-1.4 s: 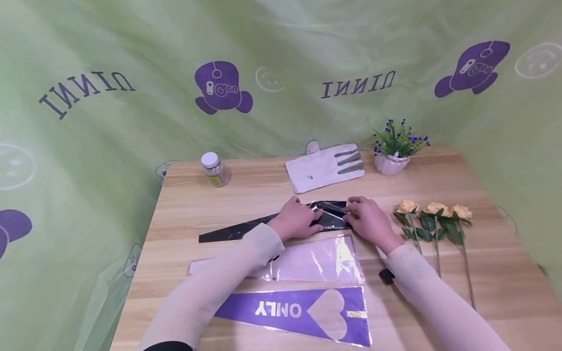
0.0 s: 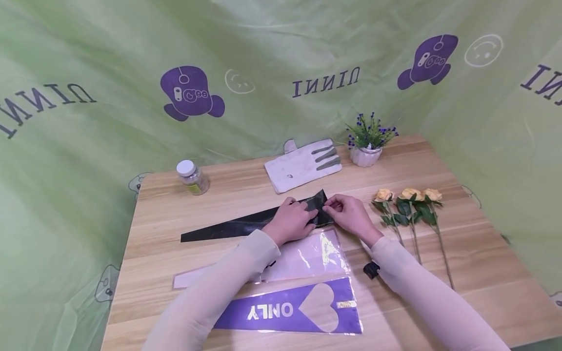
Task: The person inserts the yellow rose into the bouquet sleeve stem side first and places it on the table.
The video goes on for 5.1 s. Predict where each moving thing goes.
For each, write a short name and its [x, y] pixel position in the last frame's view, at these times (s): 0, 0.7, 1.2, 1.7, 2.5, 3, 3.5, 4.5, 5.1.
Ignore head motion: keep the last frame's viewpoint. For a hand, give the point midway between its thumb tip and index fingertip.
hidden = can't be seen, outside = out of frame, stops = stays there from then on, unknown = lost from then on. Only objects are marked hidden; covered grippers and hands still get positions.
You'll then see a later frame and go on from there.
yellow rose: [392, 219] [392, 219] [392, 219] [395, 219] [383, 172] [379, 183] [375, 187] [355, 195] [347, 199]
left hand: [317, 219] [318, 207] [318, 208] [315, 209] [318, 210] [319, 209] [319, 207] [325, 206] [325, 206]
right hand: [326, 208] [320, 212] [341, 204] [393, 217] [389, 170] [384, 180] [382, 184] [360, 193] [351, 196]

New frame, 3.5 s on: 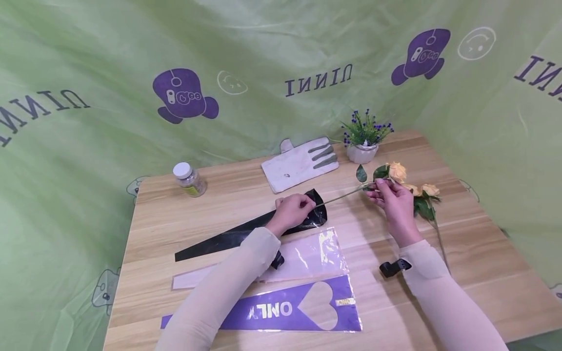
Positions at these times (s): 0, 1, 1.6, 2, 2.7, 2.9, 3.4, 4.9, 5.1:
yellow rose: [371, 184] [351, 193] [343, 196] [337, 199] [332, 198] [330, 198] [325, 201] hidden hidden
left hand: [316, 206] [321, 205] [321, 204] [322, 202] [324, 200] stops
right hand: [377, 181] [356, 190] [347, 194] [342, 199] [353, 191] [351, 192] [345, 202] [328, 205] [325, 206]

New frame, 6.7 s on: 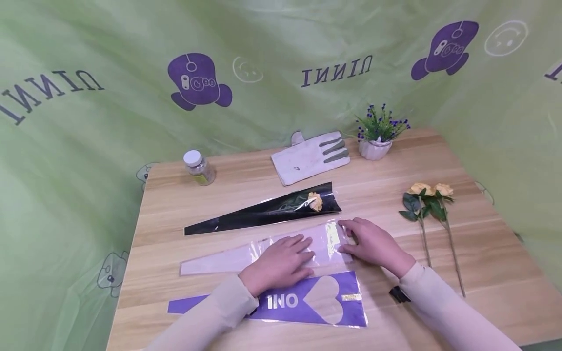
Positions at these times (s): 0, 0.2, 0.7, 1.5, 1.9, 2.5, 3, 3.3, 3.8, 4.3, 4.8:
left hand: [314, 266] [313, 264] [316, 262] [331, 265] [332, 265] [336, 260] [335, 261] [335, 261] [332, 239] [332, 234] [326, 232]
right hand: [340, 237] [340, 237] [340, 229] [343, 233] [343, 235] [341, 238] [346, 238] [342, 239] [339, 243] [333, 245] [388, 216]

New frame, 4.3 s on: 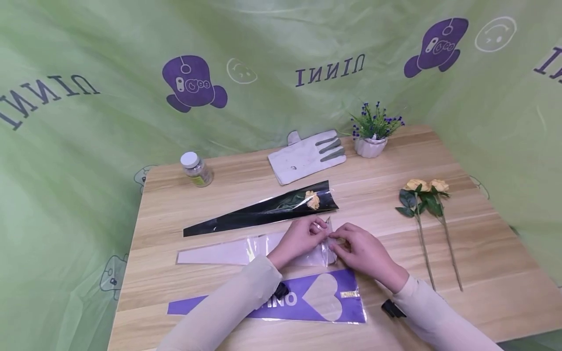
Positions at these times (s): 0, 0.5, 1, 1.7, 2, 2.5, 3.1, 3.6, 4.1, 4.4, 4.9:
yellow rose: [416, 211] [416, 211] [411, 209] [392, 198] [400, 191] [398, 203] [391, 218] [381, 213] [376, 216] [371, 219] [364, 224]
right hand: [330, 243] [384, 212] [417, 215] [398, 206] [399, 197] [397, 200] [385, 220] [381, 215] [379, 217] [373, 220] [365, 225]

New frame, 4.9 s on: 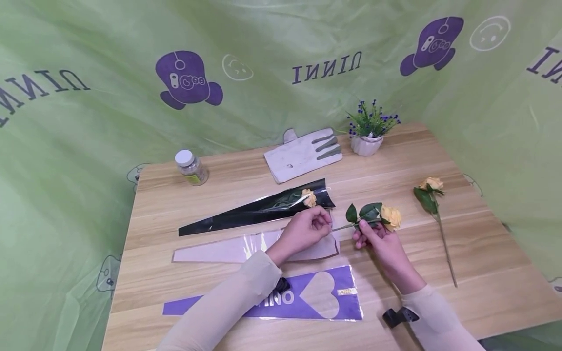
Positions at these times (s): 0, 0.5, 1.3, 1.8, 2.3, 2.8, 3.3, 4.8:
yellow rose: [362, 222] [353, 224] [349, 226] [344, 228] [339, 226] [334, 226] [331, 229] [319, 228]
right hand: [362, 223] [355, 226] [353, 230] [352, 230] [361, 222] [365, 220] [358, 224] [341, 234]

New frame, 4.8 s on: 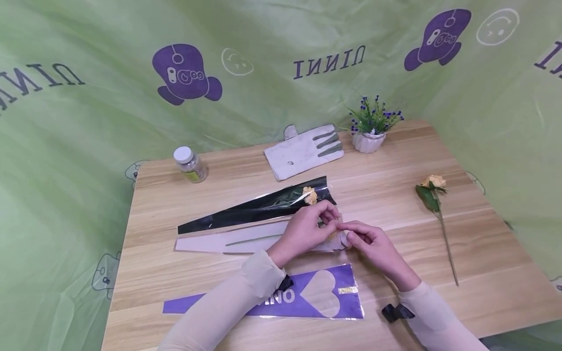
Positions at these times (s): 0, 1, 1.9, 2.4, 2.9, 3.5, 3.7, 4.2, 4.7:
purple ONLY bouquet sleeve: [278, 297] [278, 297] [270, 285] stops
yellow rose: [321, 228] [288, 235] stops
left hand: [338, 222] [317, 254] [313, 293] [312, 293] [328, 308] [330, 306] [333, 304] [334, 301] [335, 285]
right hand: [342, 232] [341, 239] [342, 263] [342, 268] [346, 266] [344, 270] [346, 272] [344, 272] [339, 275]

